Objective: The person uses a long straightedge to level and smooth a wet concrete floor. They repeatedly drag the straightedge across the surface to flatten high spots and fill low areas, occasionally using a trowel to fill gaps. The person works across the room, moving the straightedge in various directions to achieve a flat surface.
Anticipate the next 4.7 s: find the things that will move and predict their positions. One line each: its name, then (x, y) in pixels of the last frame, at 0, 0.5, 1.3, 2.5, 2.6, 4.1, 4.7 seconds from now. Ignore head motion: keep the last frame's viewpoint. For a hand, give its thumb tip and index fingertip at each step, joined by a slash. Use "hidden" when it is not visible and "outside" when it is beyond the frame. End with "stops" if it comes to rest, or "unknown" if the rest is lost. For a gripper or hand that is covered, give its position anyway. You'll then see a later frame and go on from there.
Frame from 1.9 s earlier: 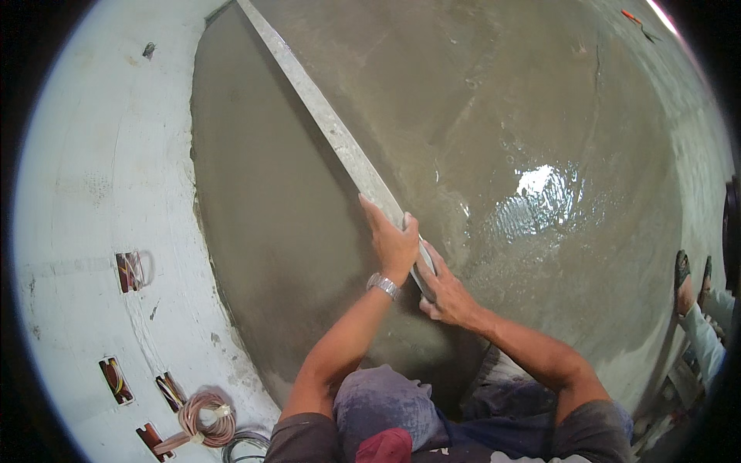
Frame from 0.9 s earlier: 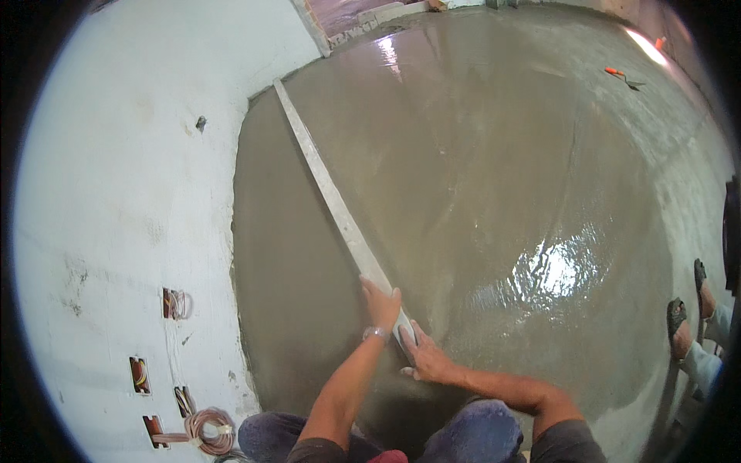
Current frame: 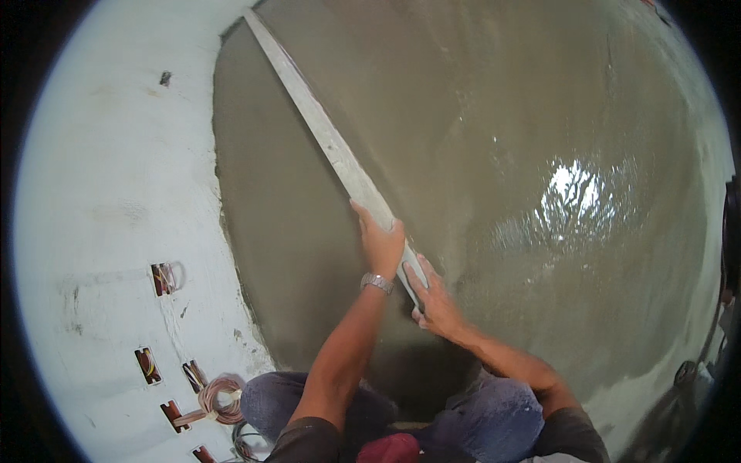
long metal straightedge: (342, 160) (357, 166) (355, 141) (376, 147) (374, 142) (402, 125) (411, 120)
left hand: (397, 223)/(352, 204) (404, 220)/(358, 201) (414, 202)/(365, 184) (439, 212)/(390, 192) (439, 207)/(389, 187) (466, 187)/(414, 167) (474, 178)/(422, 157)
right hand: (418, 313)/(409, 267) (429, 312)/(420, 264) (436, 295)/(429, 246) (461, 306)/(454, 257) (461, 301)/(453, 253) (490, 286)/(485, 234) (500, 275)/(495, 223)

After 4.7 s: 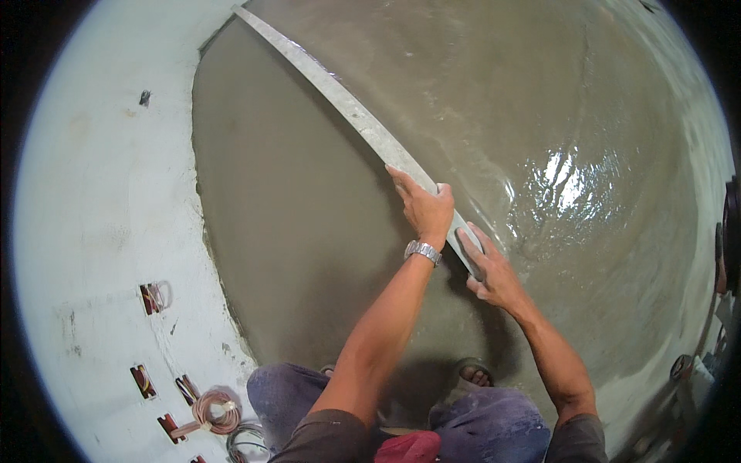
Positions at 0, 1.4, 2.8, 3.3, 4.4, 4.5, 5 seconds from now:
long metal straightedge: (374, 134) (416, 136) (412, 147) (387, 166) (369, 151) (370, 149) (374, 143)
left hand: (442, 188)/(387, 170) (479, 191)/(425, 173) (404, 173)/(436, 145) (378, 190)/(407, 179) (391, 198)/(412, 189) (391, 196)/(413, 187) (381, 179)/(406, 168)
right hand: (473, 285)/(464, 234) (509, 291)/(503, 241) (507, 315)/(525, 279) (468, 338)/(489, 305) (480, 350)/(500, 314) (482, 345)/(503, 310) (474, 324)/(495, 290)

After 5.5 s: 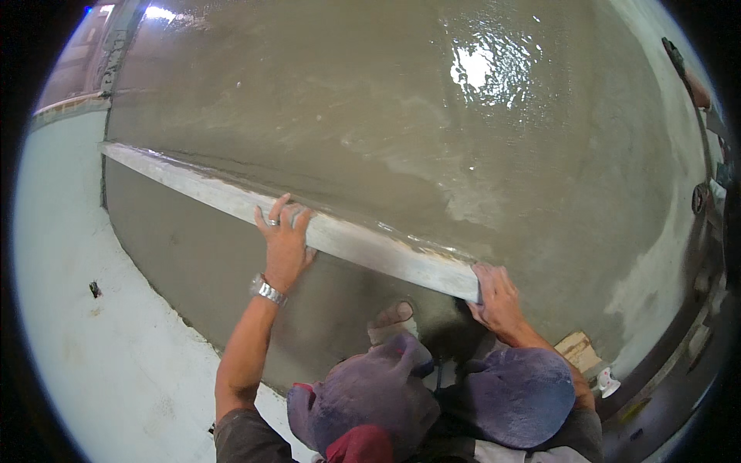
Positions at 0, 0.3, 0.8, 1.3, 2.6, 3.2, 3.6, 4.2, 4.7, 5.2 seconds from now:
long metal straightedge: (284, 220) (286, 219) (289, 215) (291, 209) (300, 174) (281, 154) (291, 148) (290, 136) (295, 134) (296, 177)
left hand: (309, 247)/(310, 212) (304, 244)/(305, 211) (305, 237)/(306, 202) (307, 232)/(309, 197) (309, 195)/(308, 158) (315, 183)/(315, 146) (327, 179)/(327, 141) (320, 166)/(322, 126) (308, 156)/(310, 112) (295, 194)/(304, 153)
right hand: (470, 300)/(476, 266) (470, 302)/(474, 267) (474, 290)/(479, 257) (477, 284)/(482, 249) (493, 240)/(495, 201) (497, 231)/(499, 198) (508, 235)/(512, 202) (510, 227)/(519, 192) (512, 223)/(527, 185) (503, 275)/(518, 240)

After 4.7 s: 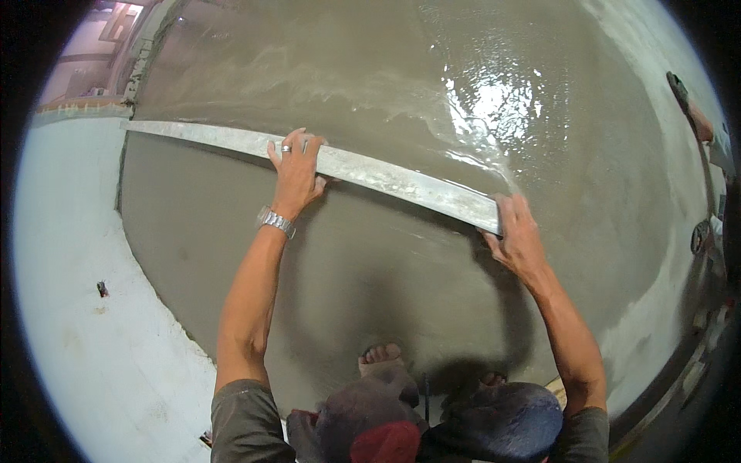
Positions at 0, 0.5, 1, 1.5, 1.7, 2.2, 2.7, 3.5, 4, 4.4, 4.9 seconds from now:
long metal straightedge: (310, 157) (309, 190) (304, 187) (296, 183) (304, 179) (299, 170) (300, 161) (285, 137) (267, 131) (256, 135) (272, 133)
left hand: (319, 178)/(322, 142) (307, 208)/(316, 174) (315, 210)/(317, 172) (315, 207)/(318, 172) (324, 205)/(331, 170) (324, 198)/(328, 163) (315, 185)/(319, 148) (336, 171)/(335, 132) (335, 165)/(338, 129) (301, 170)/(301, 137) (381, 163)/(322, 180)
right hand: (488, 231)/(497, 196) (482, 276)/(491, 242) (477, 273)/(485, 239) (477, 273)/(483, 240) (491, 269)/(498, 239) (492, 263)/(501, 233) (493, 252)/(502, 216) (507, 232)/(517, 201) (507, 234)/(518, 201) (476, 245)/(436, 206) (488, 247)/(444, 206)

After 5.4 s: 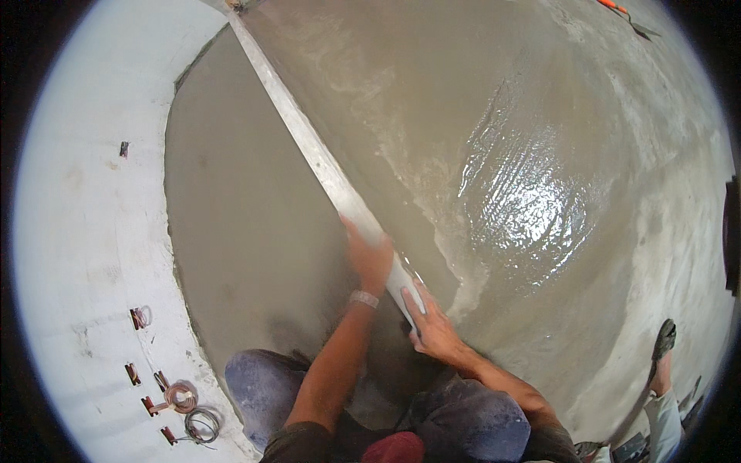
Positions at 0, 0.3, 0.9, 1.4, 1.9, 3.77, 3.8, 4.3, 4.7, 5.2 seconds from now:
long metal straightedge: (328, 174) (336, 176) (348, 179) (352, 166) (354, 156) (384, 143) (384, 142) (391, 139) (404, 140) (416, 131)
left hand: (386, 237)/(340, 217) (381, 224)/(336, 203) (403, 236)/(357, 215) (410, 224)/(362, 203) (417, 213)/(368, 191) (443, 200)/(392, 175) (445, 202)/(395, 177) (453, 204)/(406, 177) (459, 199)/(409, 174) (467, 187)/(420, 161)
right hand: (414, 331)/(405, 289) (414, 324)/(404, 279) (434, 332)/(426, 288) (443, 326)/(435, 282) (450, 311)/(440, 267) (474, 303)/(468, 257) (475, 306)/(470, 260) (481, 308)/(478, 262) (486, 303)/(485, 259) (495, 293)/(495, 245)

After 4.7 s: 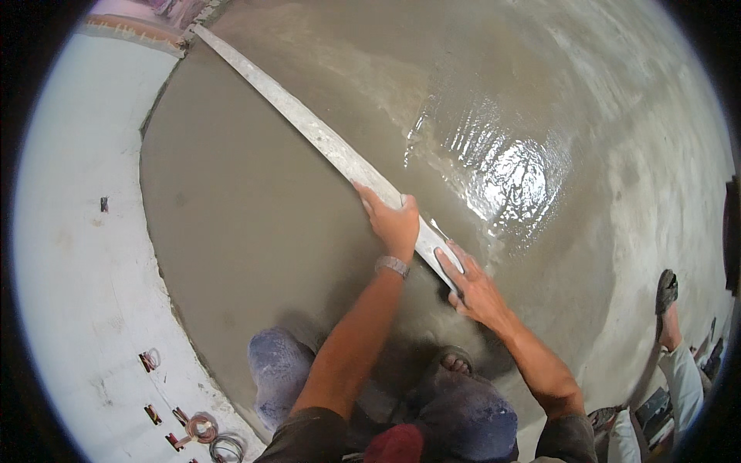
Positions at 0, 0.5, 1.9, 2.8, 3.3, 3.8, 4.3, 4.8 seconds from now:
long metal straightedge: (336, 150) (345, 139) (340, 113) (313, 109) (304, 99) (355, 137) (354, 137) (354, 122)
left hand: (405, 194)/(349, 181) (410, 181)/(356, 166) (425, 172)/(365, 146) (417, 190)/(379, 183) (417, 187)/(377, 188) (418, 185)/(379, 183) (439, 206)/(403, 200) (447, 200)/(412, 187)
right hand: (453, 292)/(438, 249) (460, 280)/(446, 234) (477, 195)/(476, 163) (523, 69)/(506, 54) (491, 75)/(462, 71) (517, 98)/(484, 108) (561, 24)/(531, 22) (561, 32)/(529, 27)

